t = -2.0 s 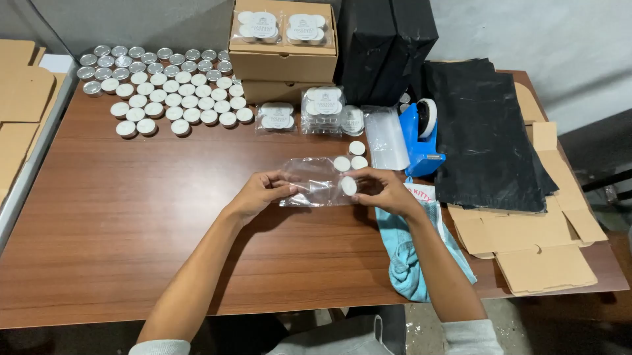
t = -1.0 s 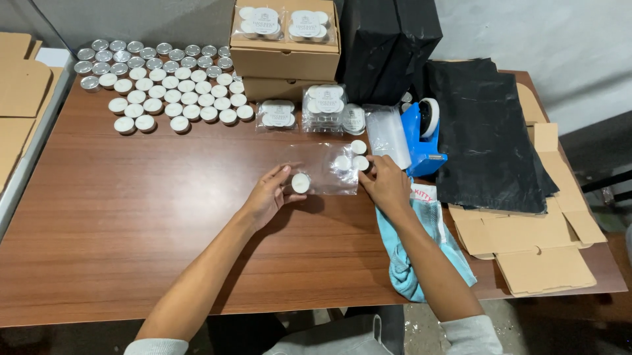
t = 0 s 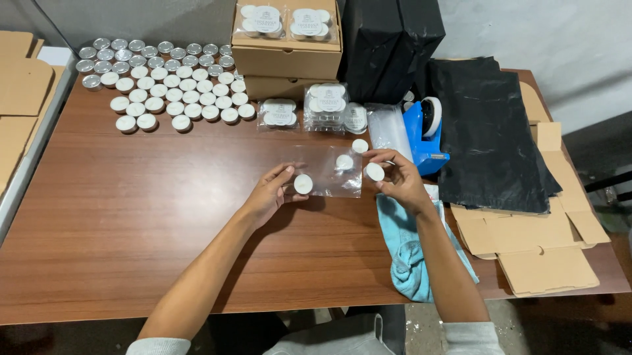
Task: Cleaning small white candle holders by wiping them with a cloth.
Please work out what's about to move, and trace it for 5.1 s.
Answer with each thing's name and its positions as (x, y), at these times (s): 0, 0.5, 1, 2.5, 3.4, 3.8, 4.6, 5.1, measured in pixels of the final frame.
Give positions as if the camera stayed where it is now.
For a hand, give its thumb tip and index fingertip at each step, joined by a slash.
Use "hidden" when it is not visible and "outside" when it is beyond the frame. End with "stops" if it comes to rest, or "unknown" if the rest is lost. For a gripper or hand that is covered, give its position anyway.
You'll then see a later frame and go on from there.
clear plastic bag: (327, 173) (334, 187) (334, 188) (319, 172) (322, 181) (325, 188) (318, 176) (320, 181)
white tealight candle: (303, 183) (316, 199) (315, 203) (300, 190) (302, 196) (301, 201) (298, 196) (297, 198)
white tealight candle: (374, 172) (343, 189) (330, 188) (293, 172) (299, 177) (302, 181) (294, 175) (296, 177)
white tealight candle: (345, 162) (345, 162) (345, 162) (355, 181) (359, 173) (350, 189) (315, 191) (317, 195)
white tealight candle: (359, 146) (359, 146) (359, 146) (359, 146) (359, 146) (359, 146) (359, 152) (360, 169)
left hand: (293, 166)/(302, 163) (310, 194)/(314, 180) (319, 204)/(322, 187) (300, 173)/(310, 168) (304, 180)/(311, 178) (313, 190)/(316, 185) (312, 185)/(307, 173) (314, 192)/(308, 180)
right hand: (373, 182)/(373, 160) (348, 205)/(344, 183) (347, 198)/(346, 195) (354, 191)/(361, 180) (359, 186)/(360, 162) (358, 196)/(348, 174) (356, 179)/(358, 158) (351, 179)/(363, 167)

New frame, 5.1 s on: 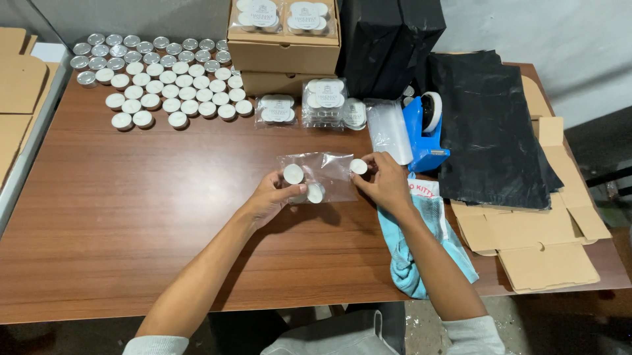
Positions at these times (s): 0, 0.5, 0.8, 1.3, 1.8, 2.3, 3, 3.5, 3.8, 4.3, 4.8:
clear plastic bag: (318, 177) (318, 174) (318, 173) (327, 187) (332, 195) (326, 180) (326, 194) (323, 185) stops
white tealight candle: (295, 195) (297, 193) (297, 193) (302, 202) (310, 209) (307, 193) (315, 211) stops
white tealight candle: (293, 174) (291, 171) (292, 171) (302, 181) (306, 189) (319, 178) (317, 193) stops
white tealight candle: (315, 192) (316, 187) (316, 188) (324, 201) (330, 208) (321, 204) (334, 212) stops
white tealight candle: (358, 166) (362, 160) (373, 163) (348, 188) (326, 187) (334, 192) stops
round printed paper label: (354, 112) (354, 112) (354, 112) (354, 112) (354, 112) (354, 112) (354, 112) (354, 112) (355, 110) (366, 104) (349, 124)
left hand: (312, 189)/(306, 177) (309, 184)/(305, 173) (310, 184)/(307, 172) (316, 197)/(315, 186) (323, 197)/(324, 185) (315, 186)/(315, 174) (313, 180)/(326, 173) (306, 176)/(318, 168) (306, 175)/(321, 170) (309, 178)/(320, 167) (312, 181)/(321, 169)
right hand: (350, 175)/(362, 163) (356, 171)/(364, 156) (368, 173)/(374, 152) (352, 203)/(343, 175) (346, 188)/(337, 181) (347, 179)/(343, 177) (353, 170)/(344, 172) (356, 131)/(358, 112) (356, 126)/(353, 125) (374, 103)/(379, 99) (347, 133)/(349, 124)

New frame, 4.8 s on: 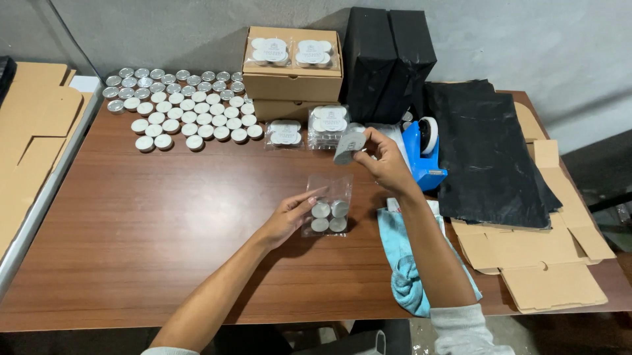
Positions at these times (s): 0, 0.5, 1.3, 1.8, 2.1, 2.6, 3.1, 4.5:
clear plastic bag: (328, 206) (328, 207) (330, 211) (336, 218) (334, 219) (332, 218) (333, 217) (335, 204)
white tealight candle: (319, 225) (320, 224) (324, 226) (329, 234) (327, 234) (325, 234) (323, 235) (324, 222)
white tealight candle: (320, 209) (320, 209) (321, 214) (328, 221) (328, 221) hidden hidden (324, 206)
white tealight candle: (338, 225) (337, 224) (342, 225) (347, 232) (345, 233) (344, 234) (344, 237) (344, 223)
white tealight candle: (339, 208) (339, 208) (342, 212) (348, 217) (349, 217) hidden hidden (345, 204)
round printed paper label: (350, 145) (334, 166) (331, 191) (337, 203) (338, 205) (334, 217) (336, 224) (335, 210)
left hand: (317, 199)/(325, 188) (318, 198)/(328, 187) (320, 204)/(330, 190) (326, 210)/(339, 197) (324, 208)/(336, 194) (325, 206)/(335, 193) (324, 206)/(334, 194) (315, 197)/(321, 196)
right hand: (350, 155)/(352, 146) (342, 165)/(341, 163) (342, 178)/(343, 185) (343, 190)/(345, 194) (342, 192)/(347, 196) (339, 205)/(338, 197) (338, 208)/(345, 209) (345, 194)/(343, 192)

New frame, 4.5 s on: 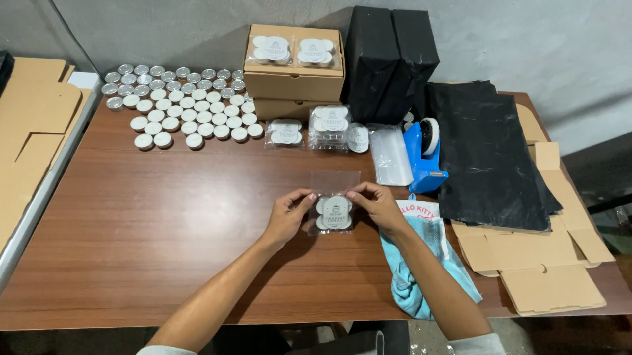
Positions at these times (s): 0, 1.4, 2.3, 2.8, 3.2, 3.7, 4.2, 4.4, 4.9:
piece of clear tape: hidden hidden hidden hidden hidden hidden (436, 164) (435, 172) (436, 180)
left hand: (315, 198)/(321, 196) (313, 199)/(309, 196) (318, 205)/(318, 199) (324, 208)/(322, 197) stops
right hand: (345, 194)/(343, 193) (354, 193)/(347, 189) (342, 205)/(340, 195) (343, 204)/(342, 194) (434, 156)/(440, 159) (437, 160)/(433, 164) (440, 160)/(439, 166) (445, 169)/(444, 173) (440, 182)/(432, 181)

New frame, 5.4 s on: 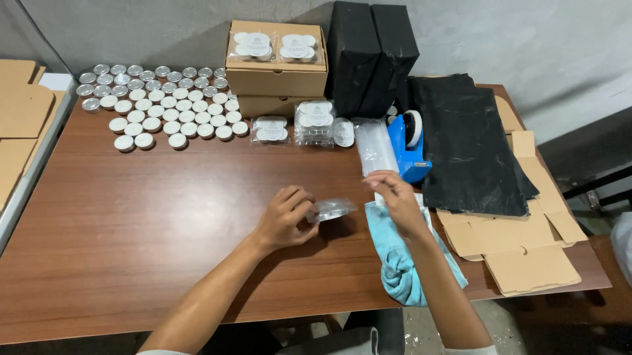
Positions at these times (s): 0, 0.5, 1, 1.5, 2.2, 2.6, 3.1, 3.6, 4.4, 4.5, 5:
piece of clear tape: (366, 179) (324, 200) (325, 202) (333, 200) (331, 203) hidden hidden hidden hidden hidden hidden
left hand: (322, 223)/(311, 213) (320, 224)/(307, 219) (318, 225)/(309, 220) (320, 229)/(315, 223) (322, 229)/(320, 223) (322, 231)/(323, 224) (322, 232)/(323, 225) (323, 231)/(323, 221) (315, 206)/(314, 198) (315, 201)/(311, 190) (315, 206)/(311, 189)
right hand: (371, 183)/(363, 183) (329, 201)/(321, 203) (334, 201)/(323, 198) (337, 193)/(328, 191) (331, 200)/(330, 199) (332, 200)/(331, 198) (333, 203)/(332, 204) (331, 208)/(333, 202) (330, 218)/(327, 206) (329, 215)/(327, 199) (330, 202)/(333, 181)

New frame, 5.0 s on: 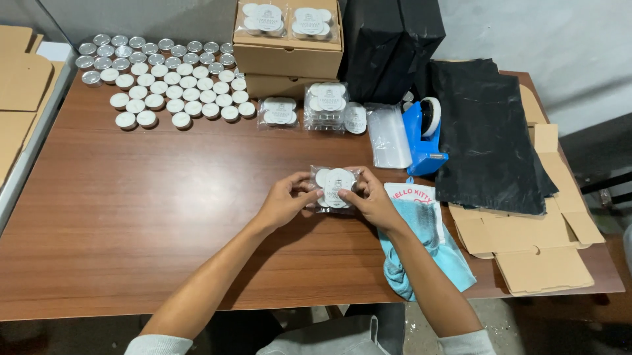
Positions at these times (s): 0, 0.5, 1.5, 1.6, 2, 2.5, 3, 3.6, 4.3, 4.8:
clear plastic bag: (335, 188) (283, 129) (280, 108) stops
round printed paper label: (336, 187) (284, 127) (281, 107) stops
turquoise Hello Kitty cloth: (416, 245) (416, 245) (405, 241) (405, 243) (401, 240) (383, 225) stops
white tealight candle: (182, 120) (182, 120) (182, 120) (182, 120) (183, 122) (323, 169) (323, 176) (326, 181) (330, 186) (329, 185)
left hand: (322, 196)/(319, 177) (269, 132)/(265, 126) (214, 140)/(201, 142) (208, 140)/(187, 137) (192, 126)/(171, 126) (326, 181)/(321, 163) (326, 185)/(317, 169) (327, 193)/(321, 172) (329, 200)/(324, 180) (330, 201)/(325, 181)
right hand: (338, 193)/(342, 170) (349, 181)/(355, 163) (417, 212)/(423, 222) (413, 209)/(420, 212) (373, 188)/(377, 180) (343, 161)/(339, 156) (342, 177)/(336, 163) (339, 186)/(333, 168) (336, 196)/(331, 176) (334, 196)/(330, 174)

